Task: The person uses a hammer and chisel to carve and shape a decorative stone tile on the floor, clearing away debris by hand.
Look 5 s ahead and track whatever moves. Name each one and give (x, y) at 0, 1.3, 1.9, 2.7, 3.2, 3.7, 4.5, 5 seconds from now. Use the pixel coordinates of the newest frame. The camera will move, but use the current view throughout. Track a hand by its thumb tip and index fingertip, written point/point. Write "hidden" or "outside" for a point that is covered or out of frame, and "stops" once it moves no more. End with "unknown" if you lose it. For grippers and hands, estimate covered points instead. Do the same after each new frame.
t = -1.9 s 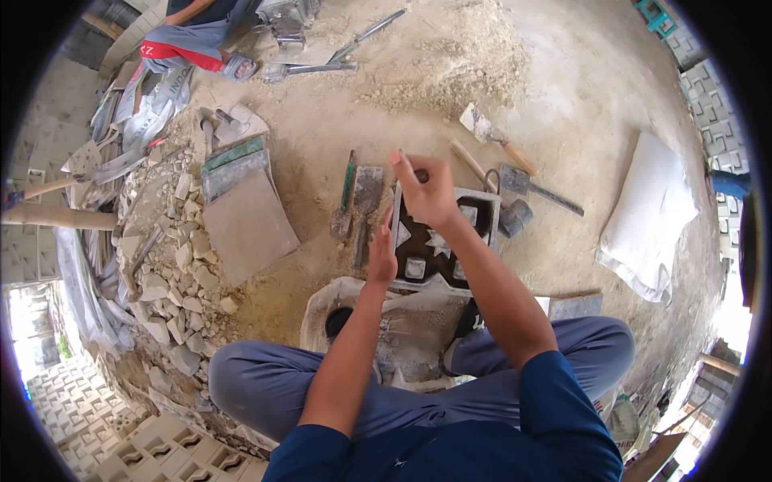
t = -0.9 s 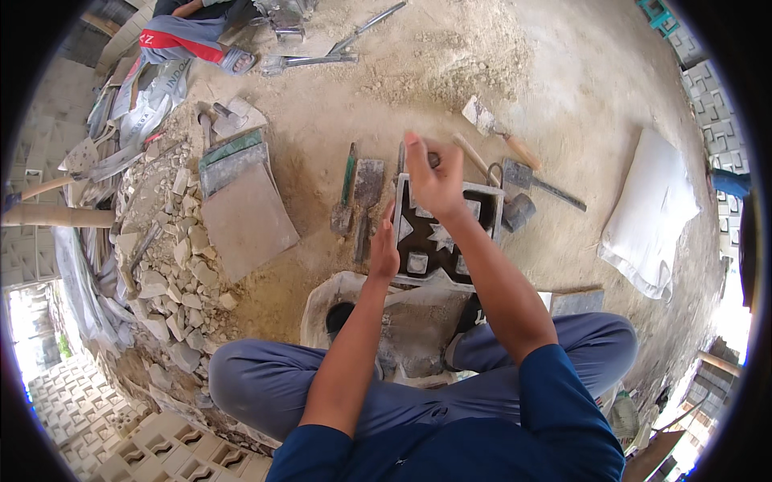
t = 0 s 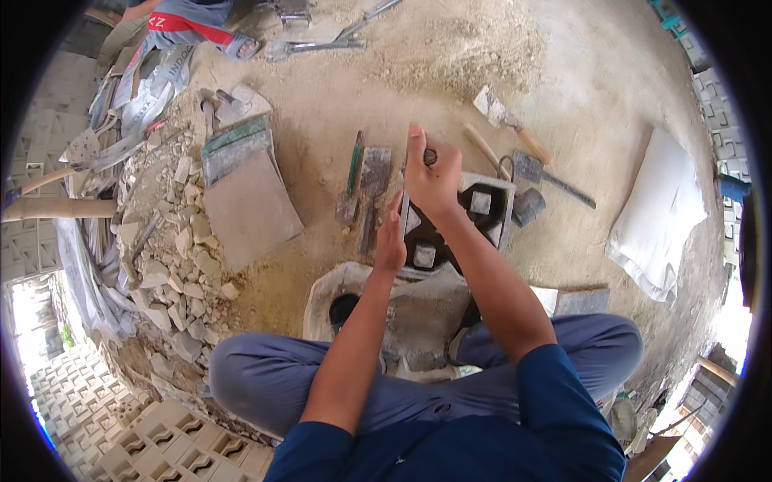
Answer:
metal tamping rod with square head: (429, 158) (432, 153) (500, 192) (569, 171) (565, 196) (551, 202) hidden hidden
right hand: (423, 123)/(422, 159) (408, 124)/(413, 158) (530, 113)/(524, 160) (631, 132)/(611, 163) (609, 214)/(599, 217) (572, 190)/(570, 190) (517, 143)/(512, 128) (509, 139)/(502, 125)

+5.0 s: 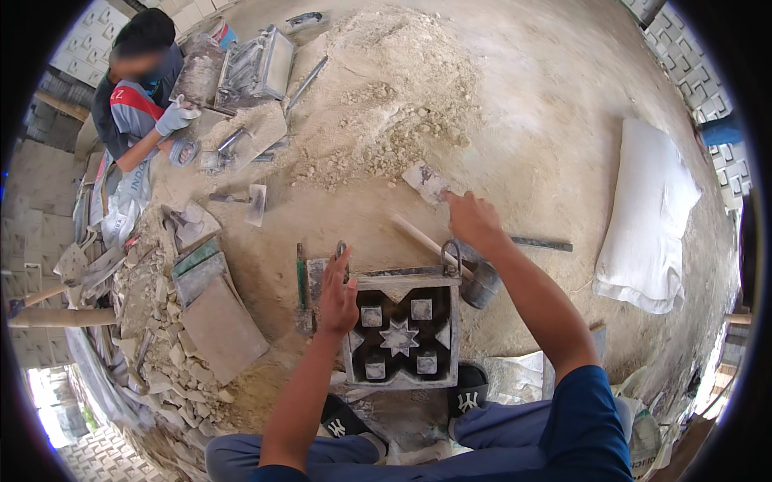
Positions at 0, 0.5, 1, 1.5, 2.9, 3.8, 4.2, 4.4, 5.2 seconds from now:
trowel with wooden handle: (443, 194) (407, 166) (403, 158) (433, 171) (454, 296) (465, 285) (468, 282) (468, 280) (472, 272)
left hand: (352, 279)/(347, 251) (352, 281)/(345, 252) (356, 277)/(347, 250) (354, 274)/(347, 250) (350, 293)/(335, 269) (427, 311)/(428, 289) (425, 309)/(429, 287) (421, 308)/(426, 284) (416, 312)/(416, 291)
right hand: (456, 213)/(447, 197) (419, 179)/(416, 174) (412, 174)/(407, 166) (450, 188)/(440, 173) (496, 312)/(475, 294) (490, 303)/(480, 281) (490, 303)/(482, 280) (490, 303)/(483, 280) (495, 296)/(487, 270)

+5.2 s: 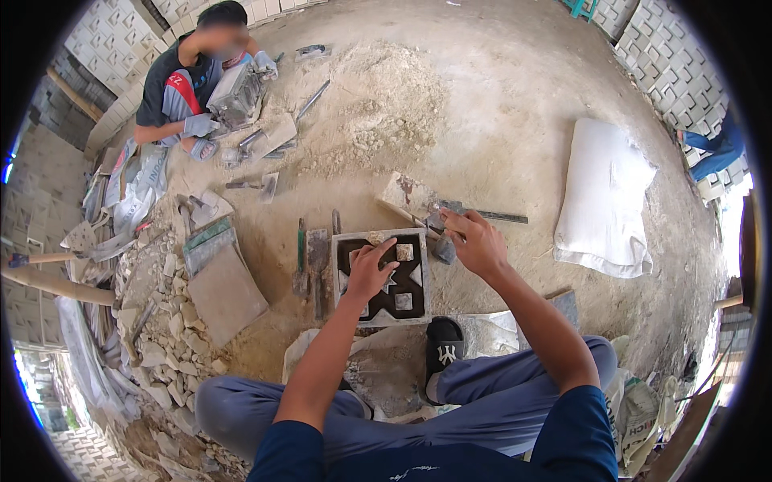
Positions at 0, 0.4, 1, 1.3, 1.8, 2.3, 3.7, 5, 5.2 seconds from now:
trowel with wooden handle: (432, 208) (436, 192) (421, 162) (397, 144) (411, 156) (429, 227) (418, 176) stops
left hand: (395, 264)/(396, 245) (360, 243)/(358, 229) (354, 232)/(343, 213) (357, 235)/(341, 215) (355, 231)/(346, 215) (367, 250)/(358, 230) (346, 251)/(350, 234) (370, 278)/(365, 255) (379, 274)/(373, 248)
right hand: (454, 232)/(445, 212) (454, 216)/(448, 196) (431, 178)/(430, 174) (408, 157)/(408, 155) (430, 170)/(423, 164) (460, 246)/(445, 231) (435, 194)/(432, 178) (483, 249)/(485, 237) (478, 250)/(482, 239)

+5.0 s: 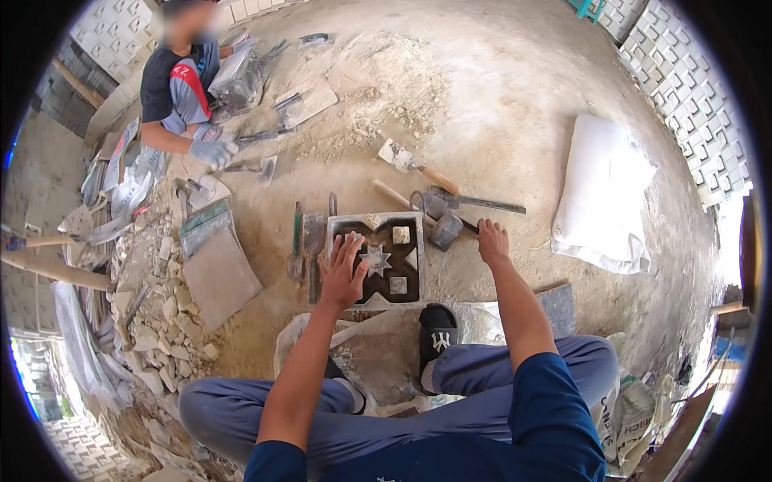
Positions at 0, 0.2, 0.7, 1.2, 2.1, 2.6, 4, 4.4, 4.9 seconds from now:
metal tamping rod with square head: (468, 225) (467, 229) (471, 214) (459, 228) (427, 196) (373, 225) (402, 244) (383, 224) (367, 226)
left hand: (363, 262)/(358, 239) (372, 258)/(367, 232) (345, 236)/(340, 215) (346, 245)/(342, 225) (344, 242)/(337, 221) (358, 251)/(350, 225) (357, 245)/(348, 222) (353, 247)/(345, 222) (350, 246)/(343, 222)
right hand: (477, 239)/(480, 226) (472, 239)/(477, 229) (484, 217)/(484, 217) (472, 238)/(473, 239) (503, 162)/(495, 200) (408, 199)/(414, 228) (420, 216)/(418, 248) (407, 202)/(414, 238) (371, 211)/(388, 237)

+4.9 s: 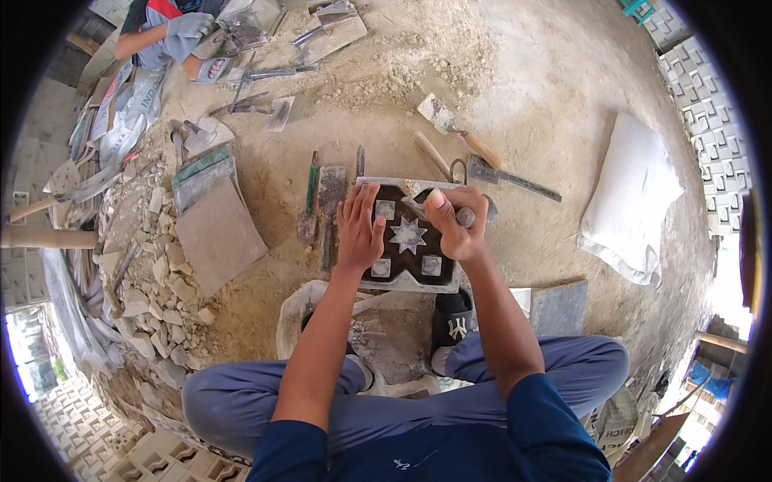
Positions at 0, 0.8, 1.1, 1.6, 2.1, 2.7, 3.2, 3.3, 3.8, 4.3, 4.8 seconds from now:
metal tamping rod with square head: (434, 213) (433, 211) (428, 209) (443, 198) (468, 189) (452, 186) (451, 189) (460, 193) (457, 195) (457, 195) (445, 197)
right hand: (434, 190)/(443, 221) (421, 208)/(438, 224) (417, 202)/(435, 221) (488, 168)/(475, 206) (532, 183)/(501, 206) (487, 166)/(475, 194) (492, 182)/(473, 205) (489, 183)/(473, 207) (487, 179)/(473, 204) (487, 182)/(481, 205) (466, 188)/(465, 209)

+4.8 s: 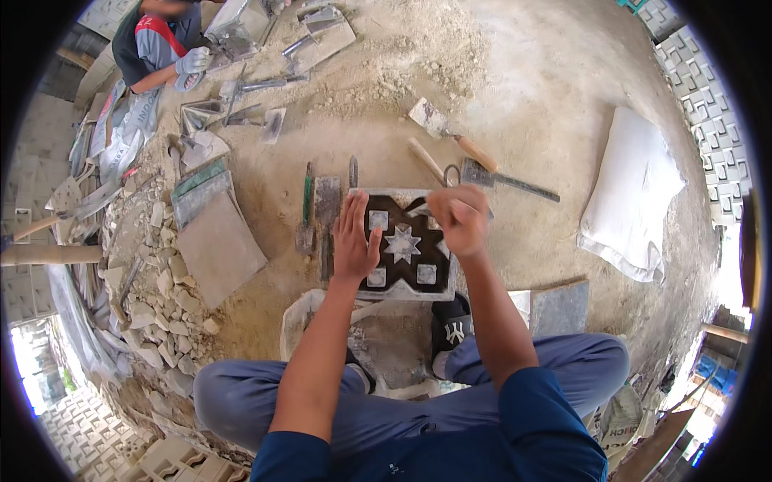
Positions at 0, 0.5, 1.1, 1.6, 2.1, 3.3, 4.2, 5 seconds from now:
right hand: (450, 199)/(452, 219) (446, 195)/(450, 217) (441, 185)/(445, 214) (443, 181)/(448, 209) (454, 189)/(454, 212) (474, 168)/(463, 202) (463, 179)/(461, 212) (442, 181)/(452, 209)

